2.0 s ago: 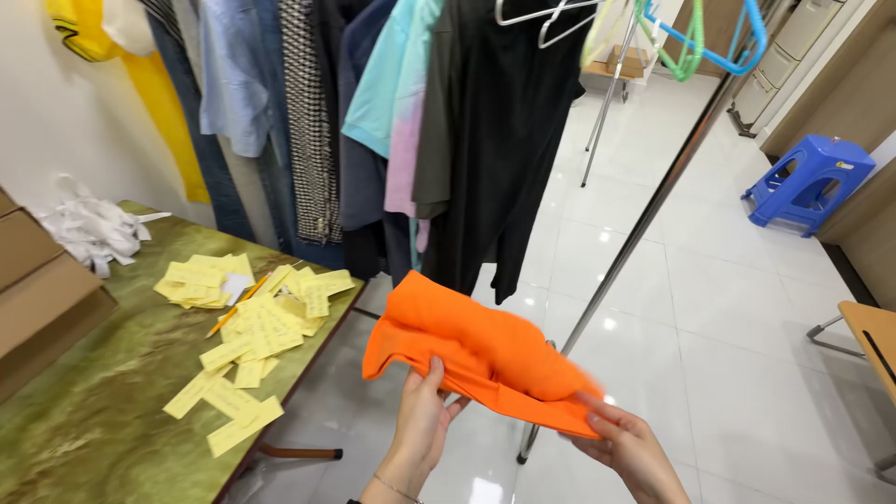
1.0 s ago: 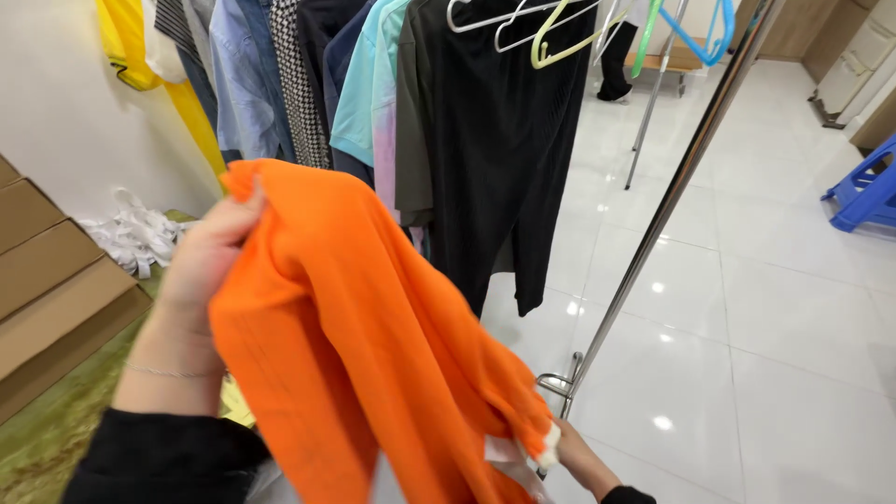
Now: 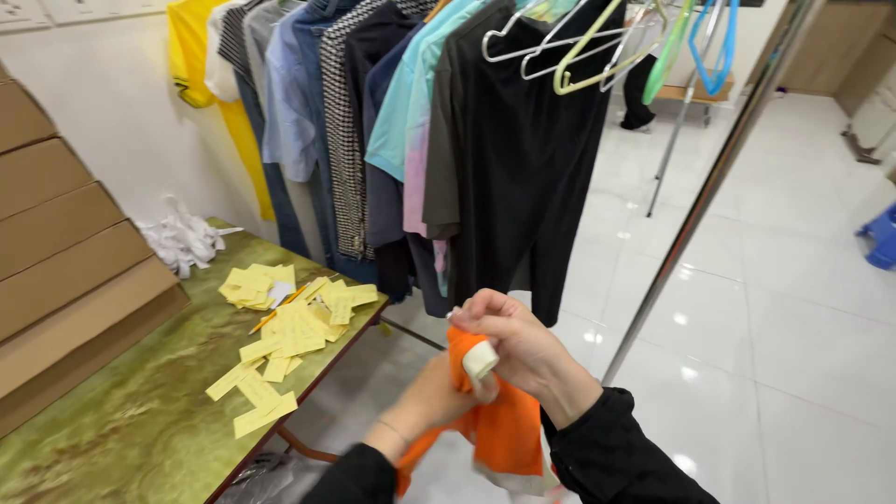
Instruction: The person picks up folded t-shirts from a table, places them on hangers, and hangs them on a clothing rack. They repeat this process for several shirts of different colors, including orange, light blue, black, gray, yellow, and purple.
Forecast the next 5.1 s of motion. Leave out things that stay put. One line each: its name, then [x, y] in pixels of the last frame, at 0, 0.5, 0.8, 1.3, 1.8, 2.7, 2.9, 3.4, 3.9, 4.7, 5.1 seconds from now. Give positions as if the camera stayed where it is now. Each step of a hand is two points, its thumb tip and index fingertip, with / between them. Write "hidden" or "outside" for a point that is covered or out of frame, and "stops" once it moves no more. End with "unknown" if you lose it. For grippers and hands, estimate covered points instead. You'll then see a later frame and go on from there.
orange polo shirt with white collar: [493, 413] [535, 346] [522, 350] [500, 295] [504, 219] [478, 155] [500, 174] [515, 219] [502, 259] [568, 365] [540, 354]
silver wire hanger: [532, 35] [532, 35] [532, 35] [532, 35] [532, 35] [600, 18] [596, 59] [641, 200] [630, 345] [710, 369] [709, 307]
left hand: [487, 383]/[488, 373] [507, 259]/[526, 265] [505, 269]/[525, 283] [455, 236]/[440, 209] [485, 220]/[503, 173] [475, 97]/[481, 104] [505, 113]/[509, 120] [512, 122]/[527, 123] [512, 183]/[545, 176] [585, 297]/[559, 291] [562, 265]/[565, 266]
right hand: [459, 318]/[477, 319] [572, 432]/[561, 397] [560, 402]/[552, 384] [534, 226]/[519, 248] [489, 157]/[495, 174] [590, 28]/[599, 22] [586, 71]/[590, 67] [650, 277]/[670, 241] [697, 456]/[687, 401] [809, 458]/[746, 472] [722, 403]/[752, 386]

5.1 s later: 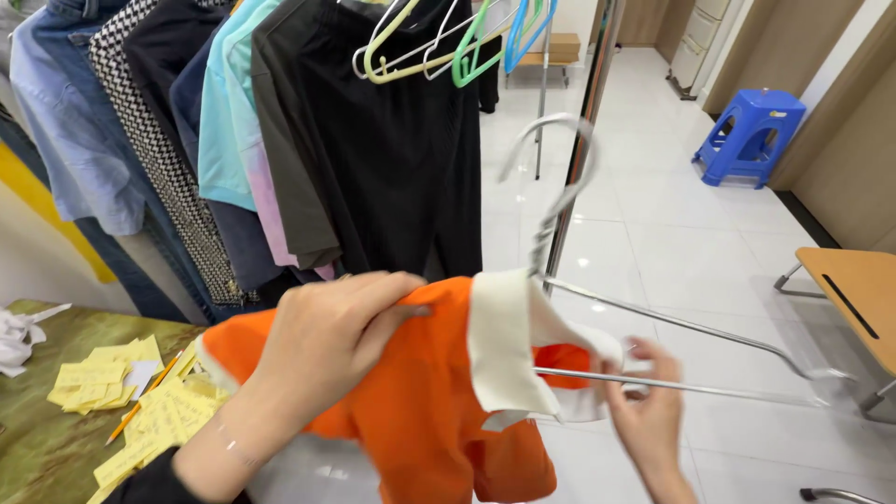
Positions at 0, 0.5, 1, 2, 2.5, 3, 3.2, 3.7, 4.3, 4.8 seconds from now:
orange polo shirt with white collar: [427, 385] [409, 406] [438, 418] [589, 380] [491, 271] [427, 168] [432, 124] [428, 71] [428, 91] [400, 149]
silver wire hanger: [560, 315] [520, 317] [444, 320] [691, 292] [513, 230] [445, 103] [408, 33] outside outside hidden
left hand: [411, 300]/[417, 298] [371, 335]/[386, 325] [318, 351]/[349, 319] [415, 271]/[409, 275] [404, 105]/[377, 83] [393, 111]/[396, 72] [354, 99]/[367, 71] [389, 82]/[389, 38] [380, 151]/[398, 118] [281, 229]/[289, 209]
right hand: [608, 368]/[628, 344] [509, 363]/[501, 353] [626, 347]/[629, 350] [764, 356]/[774, 347] [518, 302]/[528, 286] [407, 221]/[415, 217] [408, 130]/[412, 126] [402, 9]/outside [380, 127]/[396, 100] [424, 220]/[418, 210]

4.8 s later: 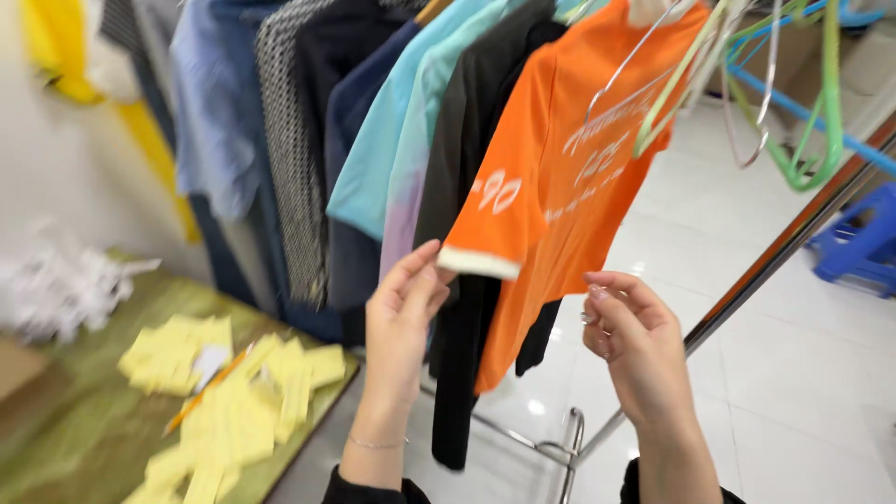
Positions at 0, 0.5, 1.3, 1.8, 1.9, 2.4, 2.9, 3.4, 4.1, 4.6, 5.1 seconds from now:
light blue polo shirt: hidden outside outside outside outside outside outside outside outside outside [692, 501]
left hand: [432, 272]/[438, 246] outside unknown
right hand: [596, 298]/[590, 283] [539, 404]/[532, 391] outside outside outside outside outside outside outside outside outside

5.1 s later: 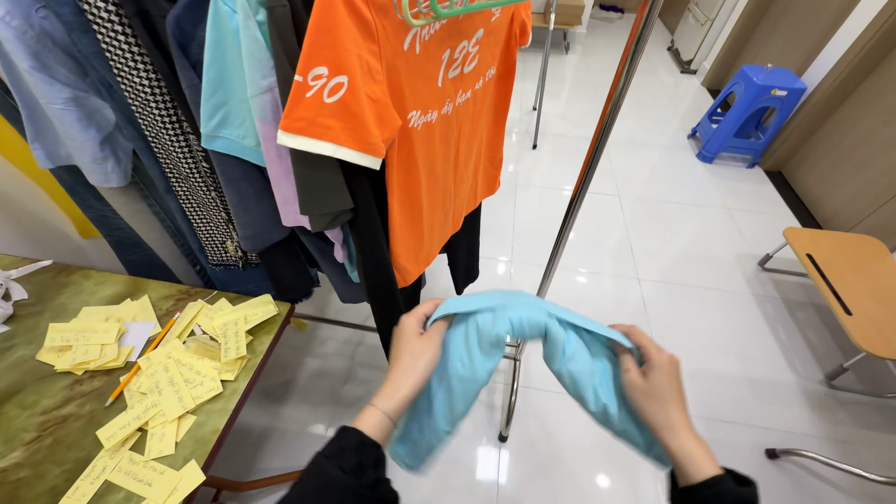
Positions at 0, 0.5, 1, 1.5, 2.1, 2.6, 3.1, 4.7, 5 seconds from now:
light blue polo shirt: [525, 336] [481, 342] [451, 310] [469, 316] [513, 383] [504, 308] [381, 157] [420, 263] [450, 245]
silver wire hanger: hidden hidden hidden hidden outside outside outside hidden [560, 294]
left hand: [445, 316]/[459, 310] [393, 290]/[407, 277] [480, 316]/[481, 320] [470, 191]/[475, 185] [478, 349]/[453, 283] [416, 287]/[436, 249] [362, 87]/[372, 103] [462, 268]/[472, 264] [505, 300]/[537, 262]
right hand: [620, 351]/[605, 333] [577, 283]/[560, 279] [498, 228]/[496, 198] [491, 394]/[495, 360] [486, 294]/[490, 311] [517, 255]/[517, 269] outside unknown

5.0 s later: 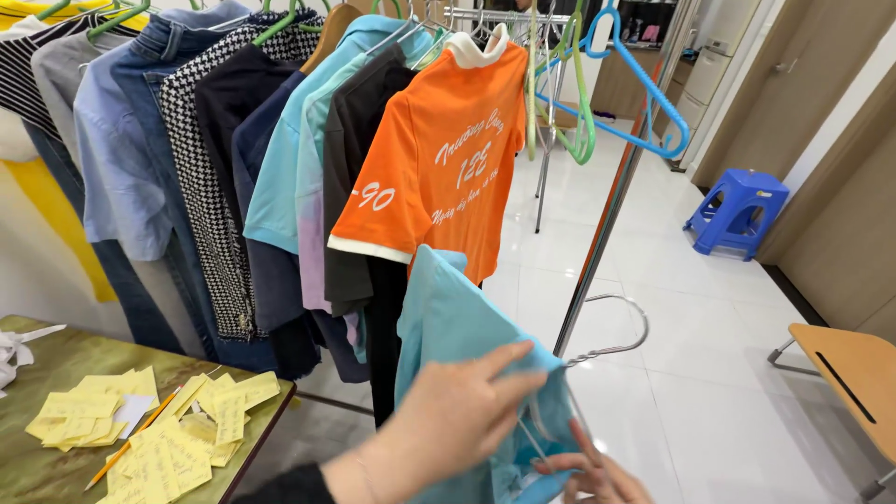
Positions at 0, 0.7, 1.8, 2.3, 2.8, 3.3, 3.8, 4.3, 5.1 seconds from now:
light blue polo shirt: [462, 350] [481, 439] [572, 427] [513, 284] [473, 189] [481, 135] [482, 171] [471, 218] [469, 221]
silver wire hanger: [563, 392] [578, 389] [707, 380] [633, 230] [568, 98] outside [514, 5] hidden hidden
left hand: [510, 402]/[540, 366] [449, 343]/[442, 342] [470, 327]/[456, 318] [466, 156]/[444, 135] [454, 173]/[470, 147] [465, 152]/[469, 136] [464, 164]/[481, 151] [460, 300]/[470, 295] outside
right hand: [598, 472]/[574, 427] [661, 474]/[679, 465] [776, 445]/[782, 440] unknown

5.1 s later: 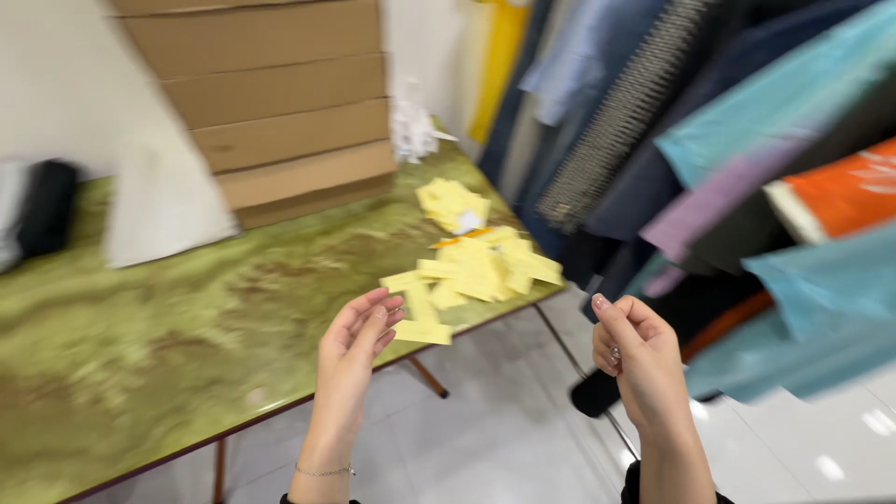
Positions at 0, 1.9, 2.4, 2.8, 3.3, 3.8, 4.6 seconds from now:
black t-shirt: [46, 207] [50, 253] [6, 353] [272, 331] [606, 420] [764, 480] [884, 502]
left hand: [381, 310]/[389, 294] [100, 393]/[104, 390] [131, 341]/[137, 353] [309, 329]/[337, 317] [573, 394]/[558, 418] [607, 380]/[583, 431] [792, 462]/[757, 430]
right hand: [597, 299]/[622, 337] [122, 293]/[154, 291] [203, 413]/[208, 368] [386, 344]/[368, 339] [631, 439]/[611, 447] outside outside/[890, 503]

